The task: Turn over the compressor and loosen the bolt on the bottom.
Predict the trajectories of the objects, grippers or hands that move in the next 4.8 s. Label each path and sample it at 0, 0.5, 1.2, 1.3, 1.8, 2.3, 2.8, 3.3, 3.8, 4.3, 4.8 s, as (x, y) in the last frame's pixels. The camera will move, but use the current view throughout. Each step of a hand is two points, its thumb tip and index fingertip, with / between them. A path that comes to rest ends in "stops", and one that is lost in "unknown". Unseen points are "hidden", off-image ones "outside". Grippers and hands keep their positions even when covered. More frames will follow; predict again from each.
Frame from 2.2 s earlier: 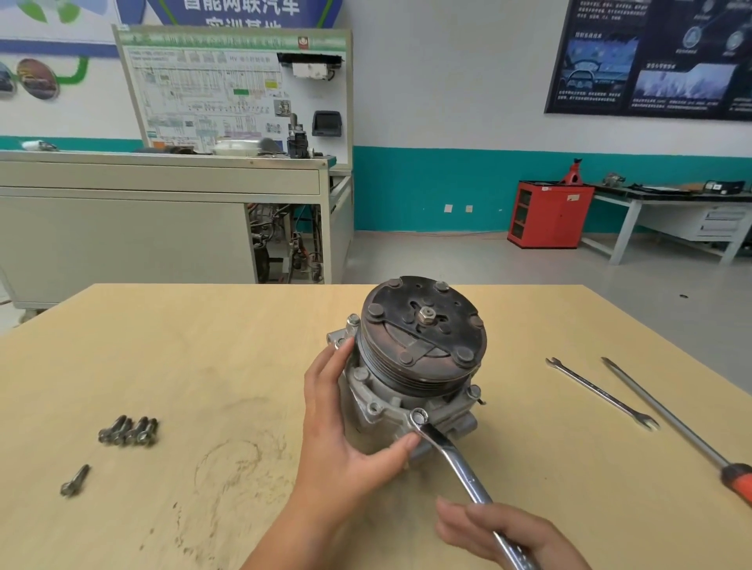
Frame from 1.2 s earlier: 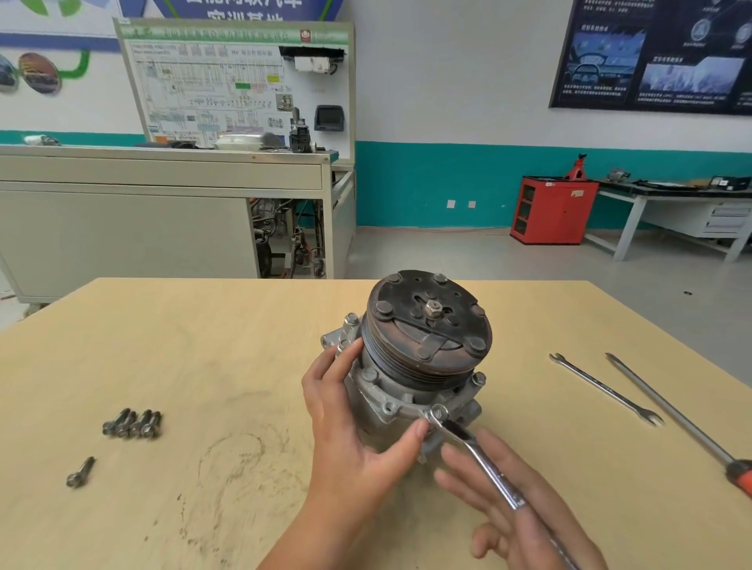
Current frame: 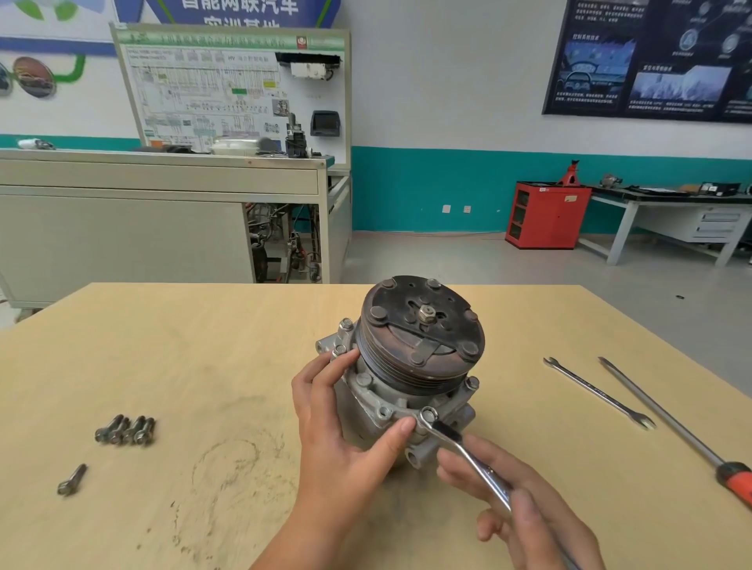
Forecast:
chrome offset ring wrench: (501, 491) (535, 398) (499, 492) (518, 484) (548, 401) (521, 487) (561, 442) (596, 468) (498, 484) (528, 395) (539, 496)
left hand: (416, 422)/(369, 351) (406, 416)/(367, 359) (408, 416)/(370, 353) (409, 415)/(369, 353) (418, 425)/(369, 354) (423, 427)/(371, 356) (407, 412)/(369, 355) (406, 413)/(367, 354) (403, 412)/(365, 355) (404, 414)/(369, 354) (406, 420)/(372, 355)
right hand: (487, 503)/(477, 446) (534, 384)/(487, 394) (501, 512)/(447, 462) (511, 488)/(450, 455) (520, 368)/(473, 368) (521, 499)/(467, 454) (526, 458)/(486, 435) (534, 418)/(487, 387) (499, 521)/(457, 461) (519, 423)/(489, 413) (489, 560)/(463, 449)

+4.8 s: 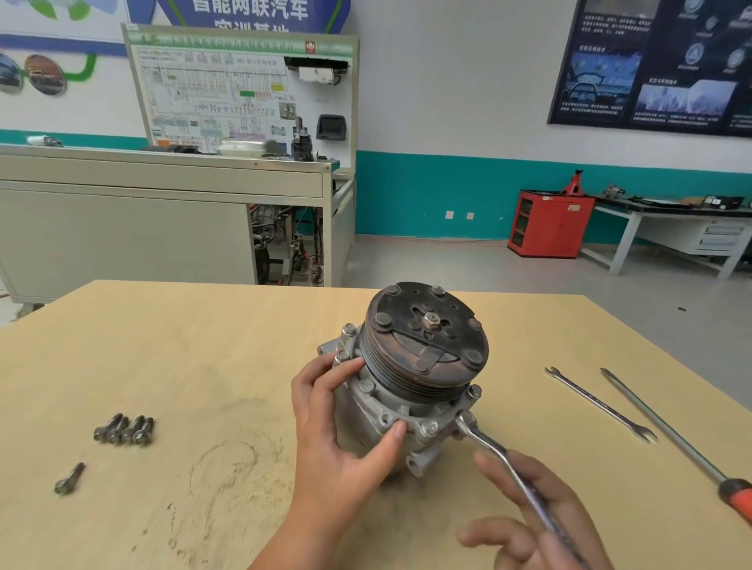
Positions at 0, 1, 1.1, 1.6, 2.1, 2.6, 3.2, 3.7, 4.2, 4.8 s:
chrome offset ring wrench: (541, 510) (566, 426) (603, 469) (503, 511) (553, 429) (584, 487) (519, 492) (589, 437) (503, 502) (546, 406)
right hand: outside/(464, 459) (564, 384)/(513, 411) (558, 405)/(505, 395) (491, 549)/(455, 478) (527, 439)/(480, 426) (574, 425)/(504, 403) (507, 501)/(472, 450) (539, 399)/(503, 395) (497, 521)/(485, 474) (530, 378)/(486, 390)

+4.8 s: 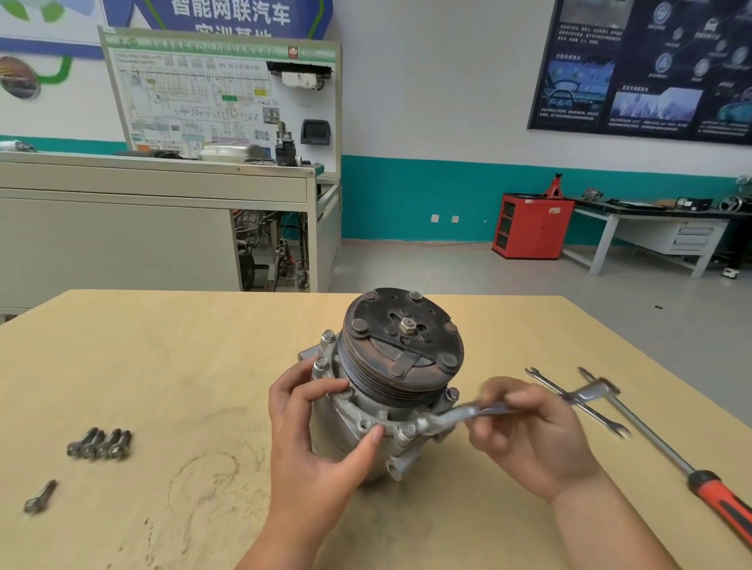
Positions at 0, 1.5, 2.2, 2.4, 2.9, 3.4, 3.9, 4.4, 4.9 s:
chrome offset ring wrench: (519, 407) (537, 515) (514, 487) (509, 403) (498, 450) (485, 502) (515, 407) (539, 512) (496, 495)
right hand: (503, 379)/(463, 393) (520, 483)/(462, 488) (489, 489)/(464, 460) (505, 415)/(458, 409) unknown

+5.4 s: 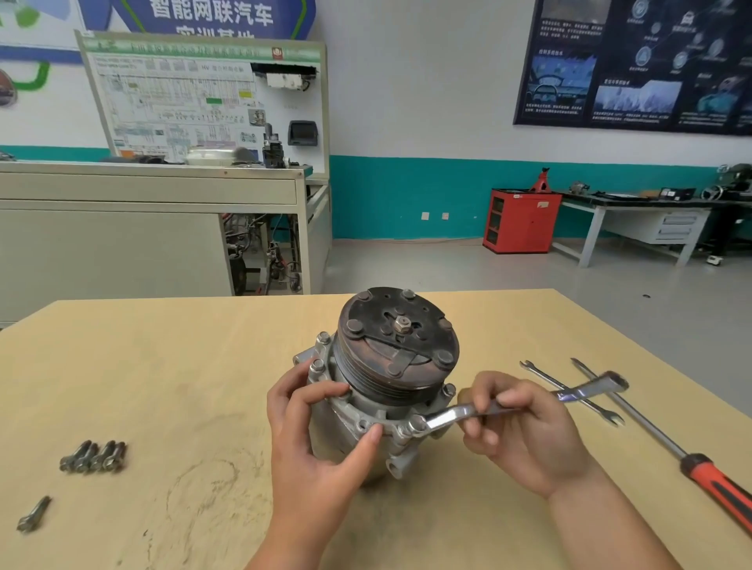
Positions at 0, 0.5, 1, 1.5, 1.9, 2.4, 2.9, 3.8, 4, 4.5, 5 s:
chrome offset ring wrench: (515, 403) (505, 501) (529, 417) (587, 491) (489, 506) (510, 402) (535, 491) (514, 407) (572, 468) (489, 496) (531, 405)
left hand: (381, 428)/(353, 386) (380, 428)/(351, 385) (380, 428)/(354, 387) (382, 427)/(357, 386) (381, 426)/(355, 385) (381, 425)/(353, 384) (381, 426)/(353, 385) (382, 429)/(355, 386) (383, 428)/(354, 387) (381, 429)/(351, 383) (379, 428)/(315, 360)
right hand: (502, 390)/(471, 404) (481, 529)/(446, 468) (490, 426)/(455, 422) (535, 433)/(477, 426) (462, 547)/(436, 476) (489, 410)/(453, 411) (487, 529)/(504, 461) (495, 372)/(454, 384) (534, 424)/(480, 396) (480, 503)/(442, 457) (508, 382)/(466, 385)

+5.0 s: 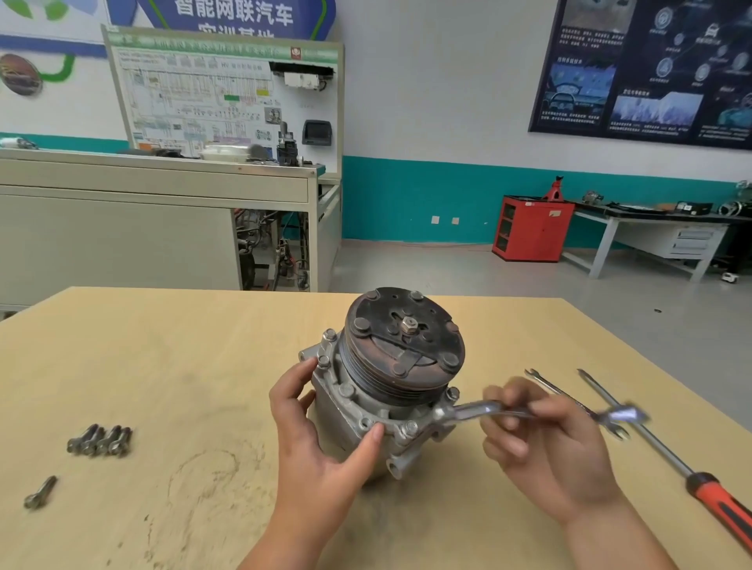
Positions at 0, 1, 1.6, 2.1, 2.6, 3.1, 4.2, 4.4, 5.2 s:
chrome offset ring wrench: (536, 413) (538, 431) (509, 519) (513, 490) (532, 433) (490, 504) (529, 499) (494, 507) (485, 499)
right hand: (513, 388)/(470, 388) (515, 435)/(459, 423) (521, 536)/(452, 489) (483, 463)/(456, 456) (500, 396)/(464, 390) (451, 546)/(441, 448) (497, 521)/(483, 458) (479, 537)/(438, 468) (485, 503)/(447, 478)

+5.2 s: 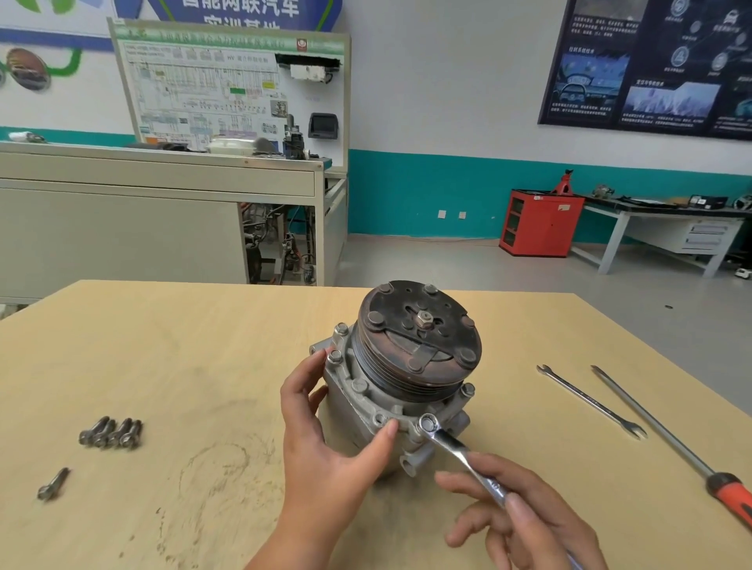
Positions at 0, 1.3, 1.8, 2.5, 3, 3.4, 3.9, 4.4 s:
chrome offset ring wrench: (505, 499) hidden (549, 417) (490, 510) (540, 412) (526, 521) (581, 472) (595, 502)

